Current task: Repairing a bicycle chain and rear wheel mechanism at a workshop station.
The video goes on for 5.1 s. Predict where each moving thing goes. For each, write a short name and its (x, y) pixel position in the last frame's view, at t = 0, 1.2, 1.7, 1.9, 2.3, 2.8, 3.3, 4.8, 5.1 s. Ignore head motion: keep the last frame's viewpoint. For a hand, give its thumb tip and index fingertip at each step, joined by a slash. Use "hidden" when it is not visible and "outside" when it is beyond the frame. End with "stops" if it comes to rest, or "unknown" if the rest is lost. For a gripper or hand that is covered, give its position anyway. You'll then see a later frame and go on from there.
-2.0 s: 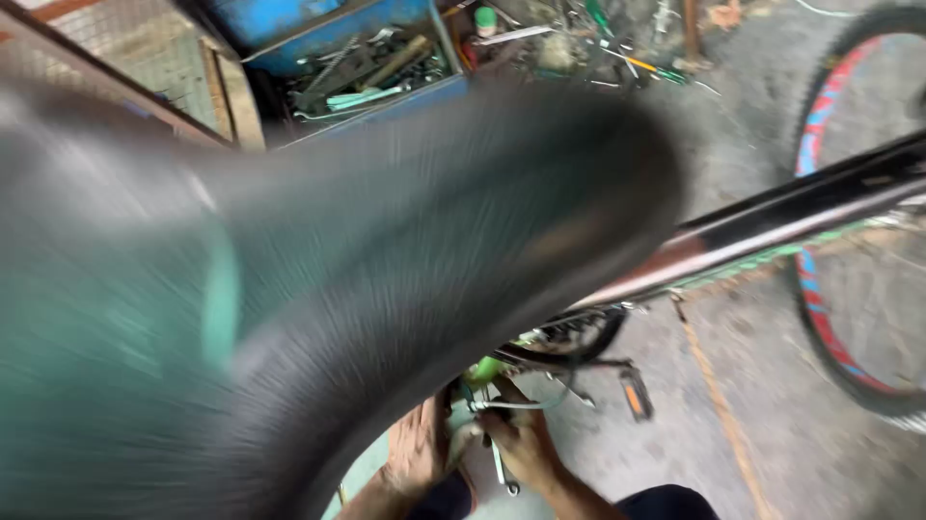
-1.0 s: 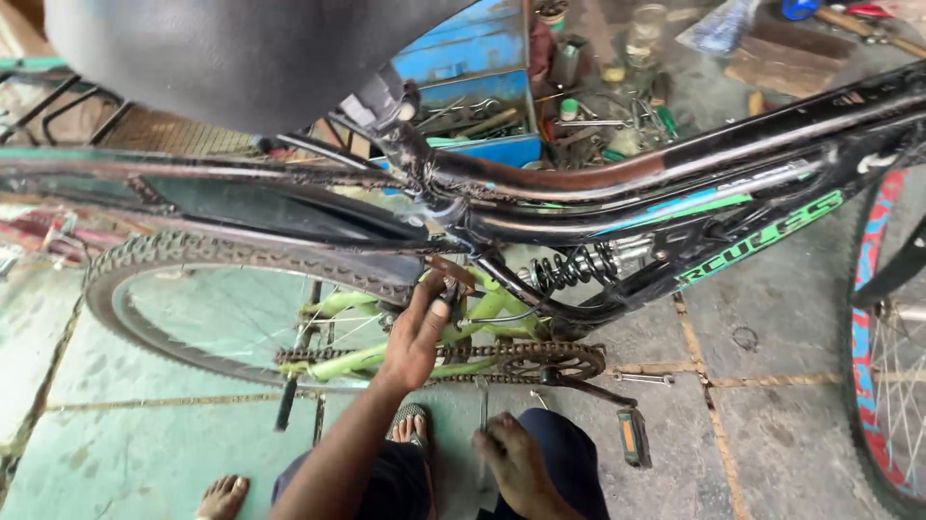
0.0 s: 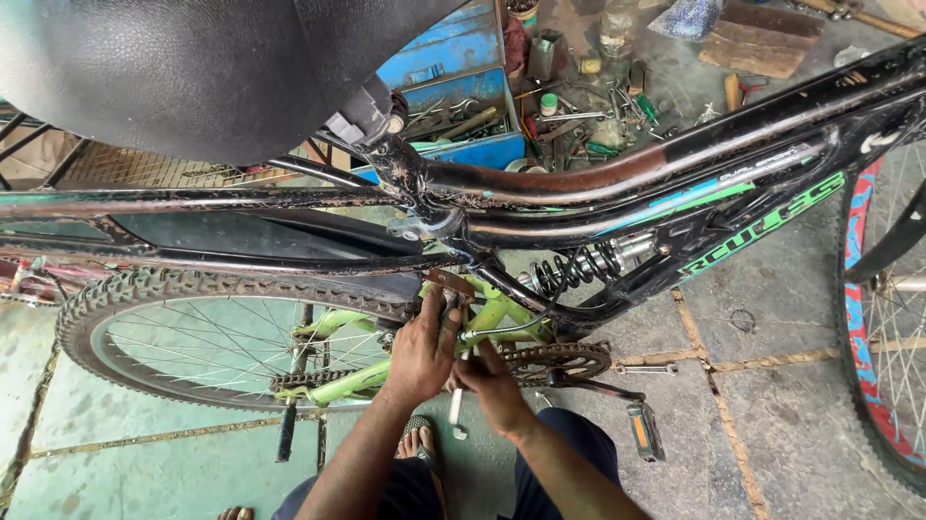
small silver combination wrench: (457, 407) (502, 352) (460, 369) (444, 377) (458, 359) (495, 345) (443, 366) (647, 490) (647, 490)
left hand: (455, 315)/(434, 281) (459, 308)/(440, 271) (465, 303)/(448, 280) (462, 305)/(452, 282) (463, 306)/(466, 288) (465, 305)/(467, 286) (475, 300)/(464, 280) (455, 282)/(467, 281) (450, 292)/(464, 294)
right hand: (457, 364)/(461, 327) (502, 372)/(499, 340) (446, 389)/(468, 346) (437, 382)/(462, 341) (457, 383)/(470, 341) (505, 370)/(499, 355) (435, 382)/(459, 341) (657, 460)/(656, 438) (659, 403)/(661, 369)

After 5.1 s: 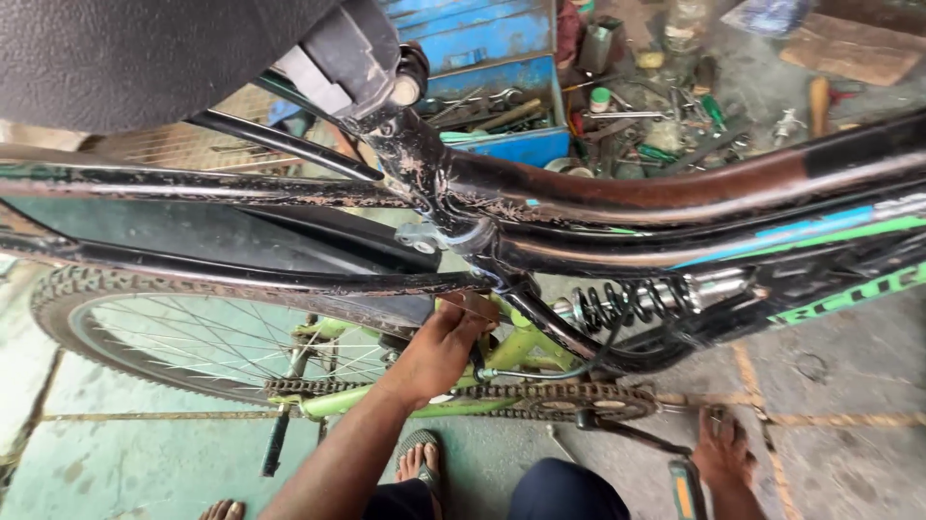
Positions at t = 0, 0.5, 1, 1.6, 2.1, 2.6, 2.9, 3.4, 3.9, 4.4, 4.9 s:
longer steel spanner: (692, 410) (668, 433) outside (522, 447) (524, 437) (536, 477) (561, 434) (543, 430) (531, 427) (548, 431) (562, 423)
left hand: (477, 322)/(493, 322) (480, 324)/(495, 318) (489, 332)/(500, 332) (493, 333)/(495, 323) (493, 333)/(497, 326) (493, 332)/(505, 330) (494, 338)/(506, 335) stops
right hand: (699, 443)/(705, 406) (715, 502)/(726, 499) (584, 427)/(585, 413) (550, 390)/(547, 373) (559, 376)/(609, 368) (557, 470)/(534, 454) (534, 424)/(522, 397) (497, 412)/(500, 383) (493, 414)/(498, 383) (512, 419)/(513, 383) (528, 409)/(520, 402)

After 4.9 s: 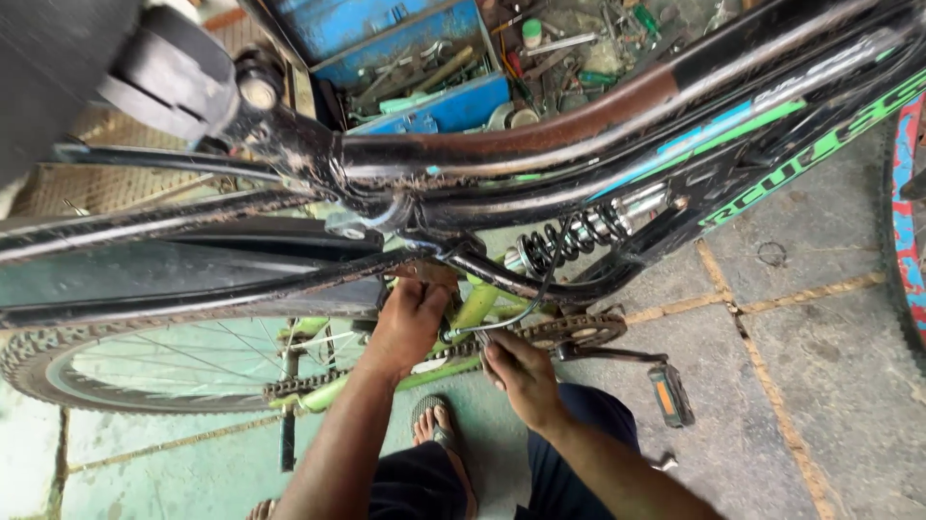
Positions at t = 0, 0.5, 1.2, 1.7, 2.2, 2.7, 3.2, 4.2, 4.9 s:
longer steel spanner: (486, 344) (486, 338) (499, 355) (545, 408) (534, 431) (535, 439) (548, 429) (365, 312) (351, 322)
left hand: (441, 291)/(453, 286) (447, 288)/(453, 286) (458, 293)/(447, 269) (369, 360)/(363, 343) (364, 350)/(359, 341) (366, 345)/(360, 341) (376, 344)/(366, 342) (330, 341)/(343, 340) (328, 339)/(340, 334)
right hand: (490, 349)/(482, 345) (492, 338)/(491, 356) (502, 377)/(505, 395) (553, 431)/(548, 428) (543, 449)/(538, 449) (547, 458)/(539, 451) (570, 457)/(565, 425) (409, 353)/(378, 309) (392, 372)/(365, 340)

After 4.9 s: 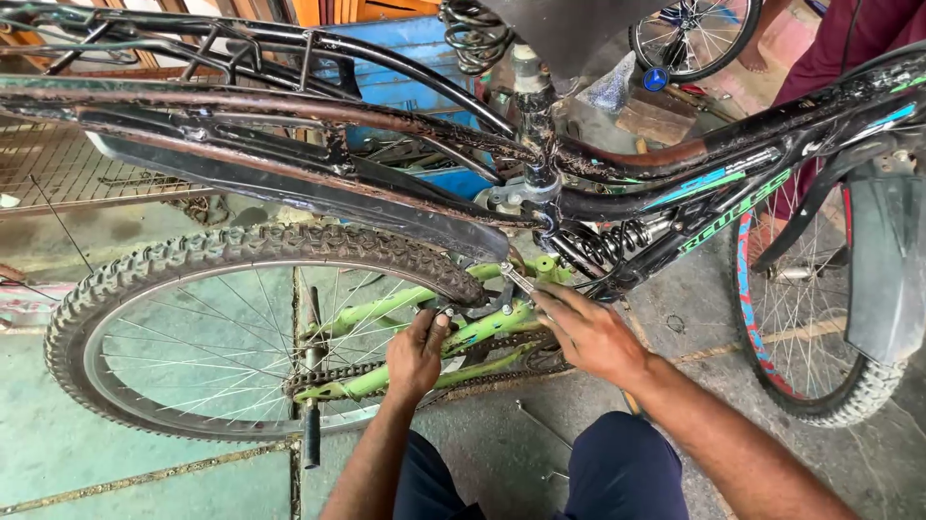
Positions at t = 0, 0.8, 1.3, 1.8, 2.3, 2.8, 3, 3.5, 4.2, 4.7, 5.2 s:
longer steel spanner: (521, 282) (487, 288) (532, 289) (523, 284) (484, 284) (526, 341) (523, 341) (466, 310) (451, 276) (457, 265) (454, 257)
left hand: (445, 318)/(437, 323) (441, 327)/(436, 319) (445, 318)/(435, 328) (444, 316)/(434, 330) (437, 318)/(432, 312) (442, 314)/(440, 312) (441, 312)/(440, 305) (433, 287)/(438, 287) (436, 288)/(447, 290) (437, 288)/(446, 293) (422, 287)/(440, 293)
right hand: (547, 321)/(536, 293) (452, 336)/(458, 326) (566, 322)/(544, 306) (558, 314)/(536, 297) (462, 316)/(468, 299) (538, 357)/(534, 338) (545, 341)/(539, 335) (480, 302)/(479, 291) (461, 308)/(473, 285) (465, 303)/(479, 296) (467, 297)/(471, 288)

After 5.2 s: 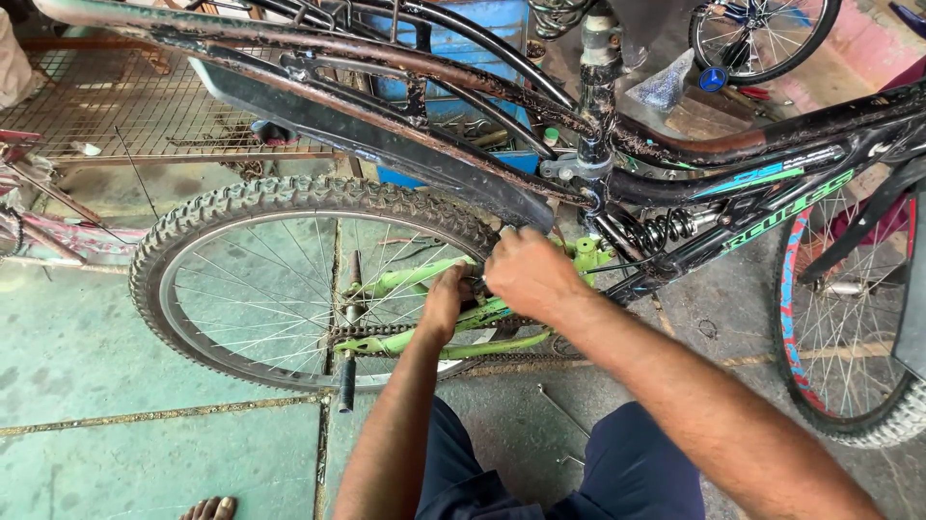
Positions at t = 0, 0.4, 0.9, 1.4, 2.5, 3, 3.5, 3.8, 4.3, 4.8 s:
longer steel spanner: (501, 233) (519, 273) (478, 256) hidden (493, 407) (478, 408) (485, 395) (515, 389) (489, 313) (487, 309)
left hand: (461, 263)/(476, 272) (470, 259)/(472, 274) (473, 266)/(483, 270) (473, 257)/(477, 269) (459, 286)/(458, 286) (447, 287)/(452, 300) (458, 284)/(444, 298) (456, 278)/(456, 291) (466, 285)/(470, 285) (462, 278)/(470, 294)
right hand: (509, 272)/(514, 264) (549, 262)/(544, 260) (495, 273)/(502, 271) (496, 275)/(504, 268) (495, 408)/(504, 416) (489, 409)/(489, 415) (488, 403)/(487, 408) (514, 397)/(512, 398) (491, 333)/(484, 343) (489, 323)/(486, 337)

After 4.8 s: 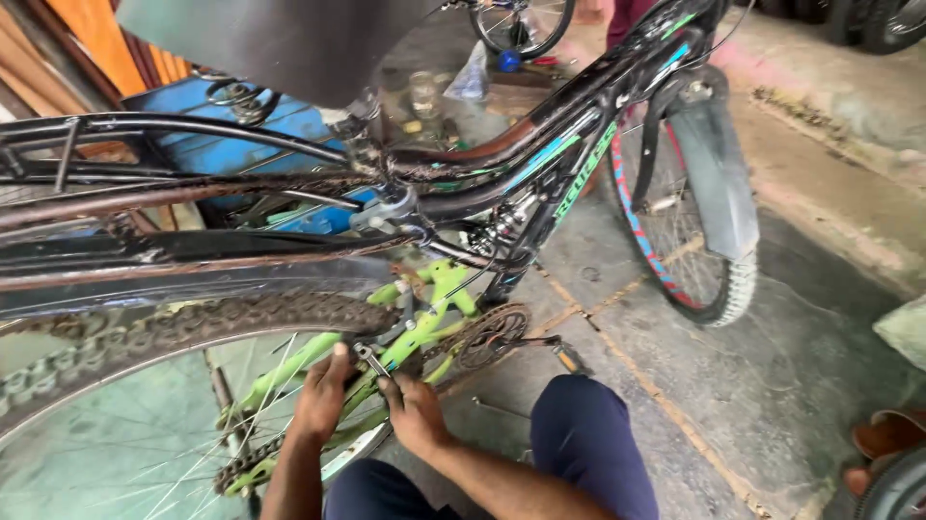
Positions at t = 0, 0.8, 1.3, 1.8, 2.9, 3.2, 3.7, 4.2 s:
longer steel spanner: (376, 365) (371, 370) (390, 359) (365, 357) (365, 357) (365, 355) (363, 356) (354, 356)
right hand: (383, 379)/(388, 391) (376, 386)/(367, 407) (401, 368)/(414, 374) (370, 370)/(389, 363) (372, 363)/(383, 342) stops

